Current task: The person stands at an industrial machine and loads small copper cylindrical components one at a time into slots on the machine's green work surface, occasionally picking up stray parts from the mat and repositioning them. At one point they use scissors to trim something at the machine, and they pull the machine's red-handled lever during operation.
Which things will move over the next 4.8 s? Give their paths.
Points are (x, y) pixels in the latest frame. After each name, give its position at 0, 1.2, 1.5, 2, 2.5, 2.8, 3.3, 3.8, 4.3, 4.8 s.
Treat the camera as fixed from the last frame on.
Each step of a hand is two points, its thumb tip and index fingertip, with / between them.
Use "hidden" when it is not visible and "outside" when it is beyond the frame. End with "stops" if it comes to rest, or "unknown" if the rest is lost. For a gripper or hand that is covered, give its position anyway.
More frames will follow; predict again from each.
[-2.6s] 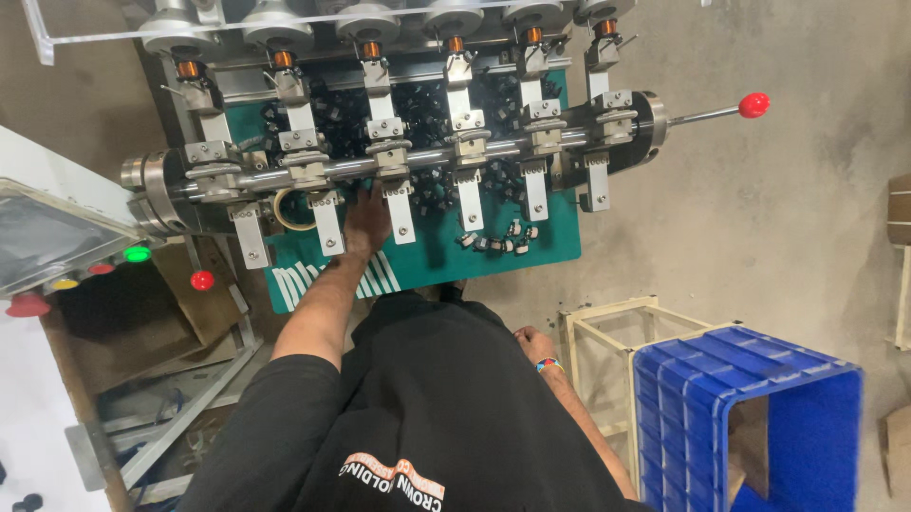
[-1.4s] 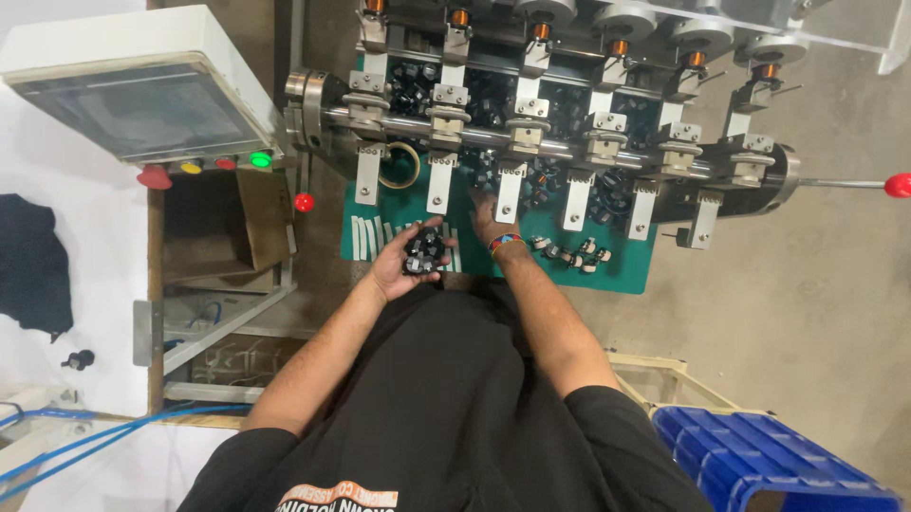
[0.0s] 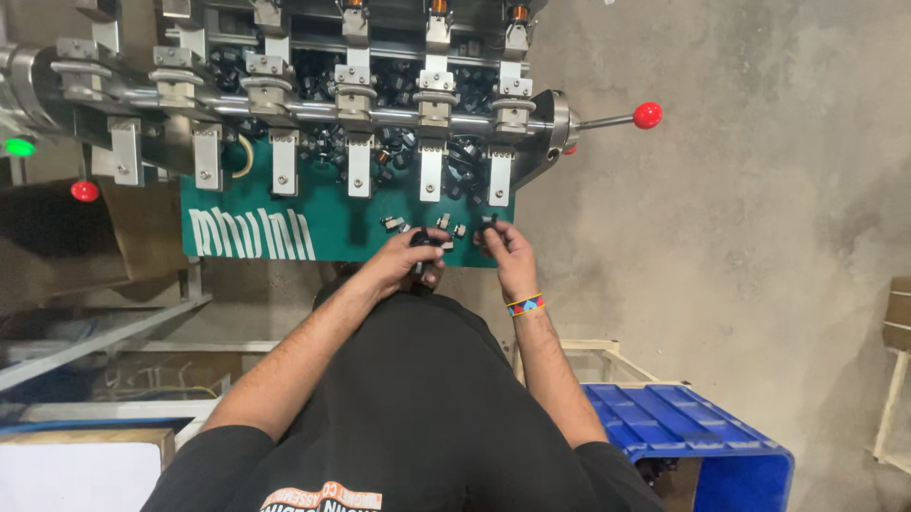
black plastic bobbin: hidden hidden hidden (357, 244) (360, 206) stops
black plastic bobbin: hidden hidden hidden hidden hidden (318, 242) (282, 204) stops
black plastic bobbin: hidden hidden hidden hidden hidden hidden hidden (246, 240) (207, 196) (209, 198)
black plastic bobbin: hidden hidden hidden hidden hidden hidden hidden (224, 271) (194, 248) (192, 231)
left hand: (438, 245)/(447, 235) (400, 247)/(392, 229) (394, 256)/(387, 229) (381, 259)/(371, 215) (342, 256)/(346, 237) (332, 228)/(348, 212) (298, 245)/(311, 232) (274, 227)/(296, 217) (245, 241)/(260, 232) (217, 219)/(244, 211)
right hand: (485, 227)/(481, 218) (435, 211)/(430, 206) (439, 204)/(432, 205) (376, 229)/(376, 226) (390, 197)/(386, 196) (353, 231)/(345, 223) (320, 195)/(314, 198) (276, 245)/(275, 231) (241, 197)/(263, 193) (229, 209)/(240, 201)

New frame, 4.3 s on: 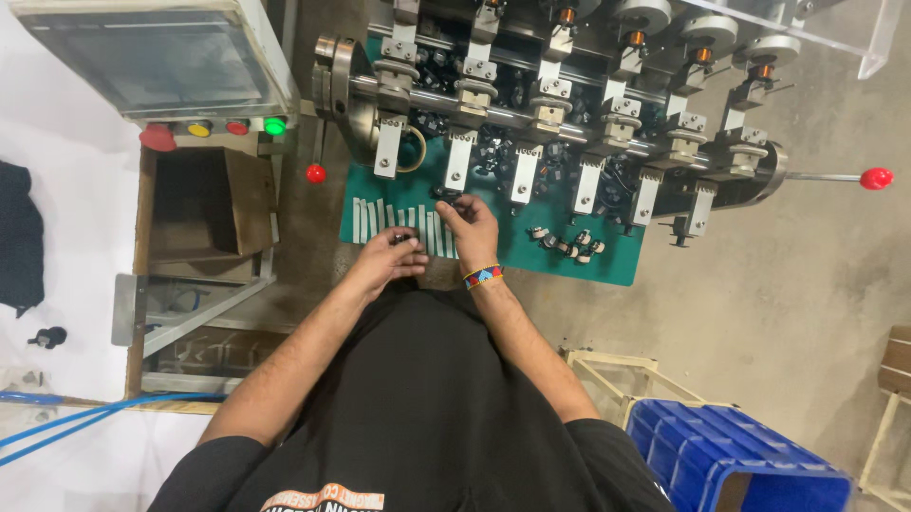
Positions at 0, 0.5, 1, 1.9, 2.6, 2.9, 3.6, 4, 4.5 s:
bunch of white-taped coils: (569, 245) (569, 245) (569, 245) (569, 245) (569, 245) (596, 248) (583, 247) stops
black plastic bobbin: (400, 240) (402, 224) (384, 186) stops
left hand: (418, 236)/(421, 227) (398, 213)/(410, 206) (377, 215)/(388, 217) (423, 251)/(424, 252) (391, 275)/(385, 272) (375, 289)/(364, 292) (419, 277)/(414, 281) (291, 195)/(305, 205) (289, 118)/(301, 144)
right hand: (436, 196)/(447, 194) (424, 206)/(423, 198) (391, 187)/(386, 186) (443, 194)/(433, 181) (508, 244)/(507, 221) (541, 240)/(544, 219) (579, 253)/(592, 228) (765, 214)/(769, 211) (828, 134)/(826, 139)

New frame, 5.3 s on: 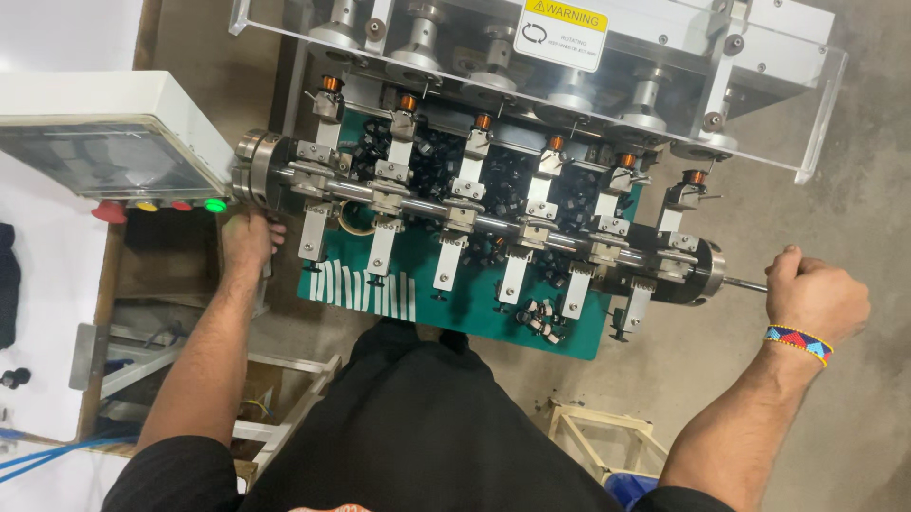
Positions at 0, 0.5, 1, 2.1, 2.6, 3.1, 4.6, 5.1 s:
long lever with red ball knob: (809, 296) (731, 349) hidden hidden hidden hidden hidden hidden
long lever with red ball knob: hidden (748, 214) (818, 298) stops
bunch of white-taped coils: (541, 321) (541, 321) (541, 321) (530, 314) (515, 303) (443, 298) outside outside
left hand: (255, 190)/(280, 213) (215, 191)/(260, 182) (199, 187)/(238, 198) (368, 367)/(367, 381) (362, 391)/(354, 395) (341, 409)/(339, 414) (365, 382)/(358, 376) (397, 353)/(391, 351)
right hand: (795, 266)/(785, 275) (739, 307)/(729, 329) (710, 239)/(695, 230) (516, 330)/(509, 301) (505, 319)/(500, 292) (432, 312)/(432, 287) (487, 268)/(498, 251) (504, 292)/(505, 280)

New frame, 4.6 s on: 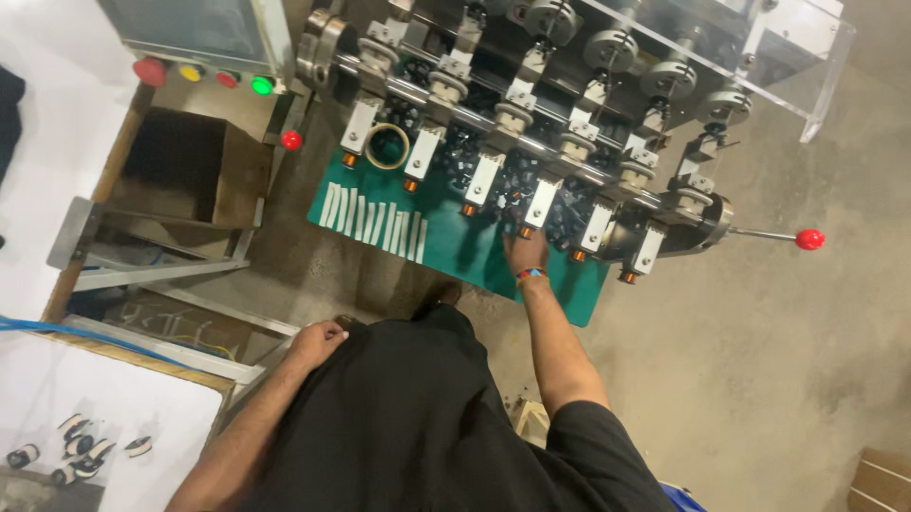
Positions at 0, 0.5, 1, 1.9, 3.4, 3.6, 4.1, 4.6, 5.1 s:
copper-wound black bobbin: hidden (521, 255) (516, 279) (482, 280) (415, 242) (398, 231) (399, 247) (388, 243) (379, 238)
left hand: (357, 326)/(348, 322) (395, 300)/(388, 299) (486, 285)/(484, 275) (474, 269)/(486, 277) (413, 255)/(414, 232) (397, 244)/(397, 218) (395, 257)/(399, 236) (381, 252)/(388, 228) (366, 242)/(379, 223)
right hand: (499, 225)/(511, 211) (511, 251)/(514, 239) (506, 284)/(528, 256) (512, 277)/(500, 275) (433, 266)/(414, 268) (412, 281)/(409, 284) (408, 259)/(398, 245) (405, 249)/(401, 235) (406, 259)/(401, 262)

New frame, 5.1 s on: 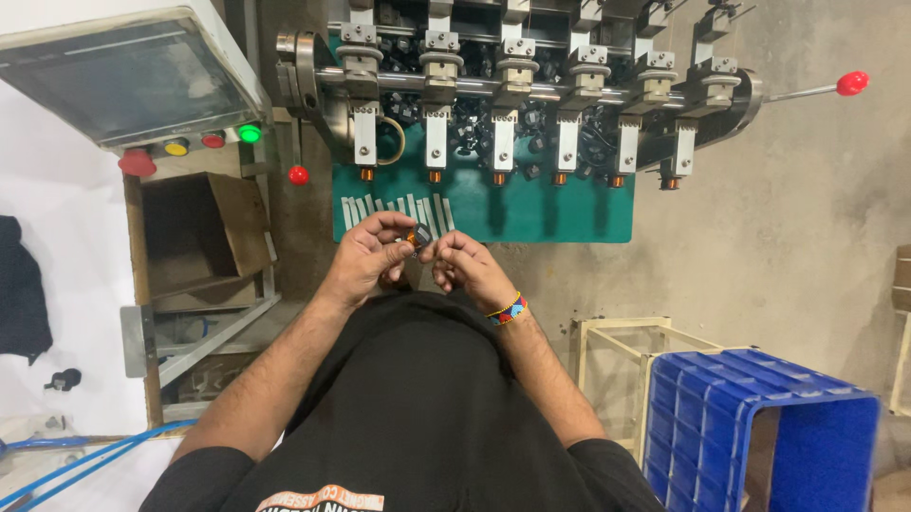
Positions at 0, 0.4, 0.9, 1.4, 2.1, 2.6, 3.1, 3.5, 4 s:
copper-wound black bobbin: (417, 238) (427, 244) (415, 222) (462, 222) (403, 248) (413, 237) (429, 231) (452, 244) (493, 245)
white tape strip: (448, 215) (448, 215) (448, 215) (448, 215) (448, 215) (424, 269) (442, 247) (450, 239) (492, 246)
left hand: (407, 247)/(410, 223) (420, 257)/(418, 232) (410, 230)/(406, 214) (460, 234)/(456, 210) (409, 257)/(391, 244) (418, 254)/(409, 226) (431, 249)/(432, 225) (435, 245)/(449, 242) (489, 257)/(493, 203)
right hand: (449, 247)/(445, 252) (453, 236)/(441, 248) (455, 252)/(445, 261) (481, 229)/(476, 242) (442, 204)/(440, 186) (432, 262)/(429, 248) (445, 270)/(443, 271) (464, 241)/(465, 237) (499, 236)/(499, 231)

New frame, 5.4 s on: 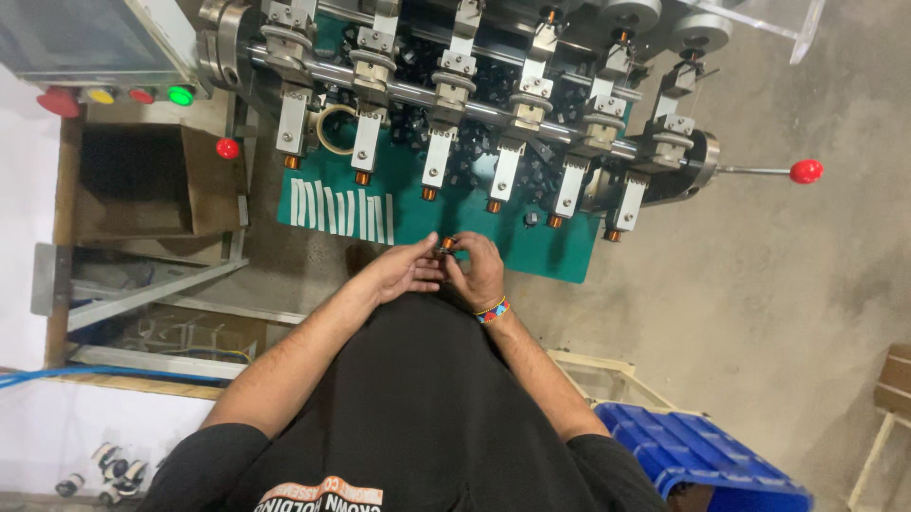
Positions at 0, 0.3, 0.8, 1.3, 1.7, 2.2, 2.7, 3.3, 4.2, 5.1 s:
copper-wound black bobbin: (446, 246) (422, 245) (400, 239) (404, 235) (412, 227) (429, 229) (425, 227) (373, 202) (370, 211) (371, 223)
left hand: (434, 237)/(447, 253) (410, 235)/(423, 241) (395, 244)/(401, 231) (400, 241)/(405, 223) (399, 231)/(410, 221) (414, 223)/(424, 218) (421, 239)/(414, 220) (369, 216)/(365, 190) (356, 212)/(360, 201) (359, 217)/(369, 206)
right hand: (450, 255)/(457, 243) (427, 257)/(432, 248) (405, 249)/(412, 244) (404, 255)/(411, 248) (450, 254)/(448, 252) (460, 290)/(456, 290) (435, 252)/(429, 245) (392, 243)/(412, 210) (375, 282)/(373, 279) (429, 312)/(426, 311)

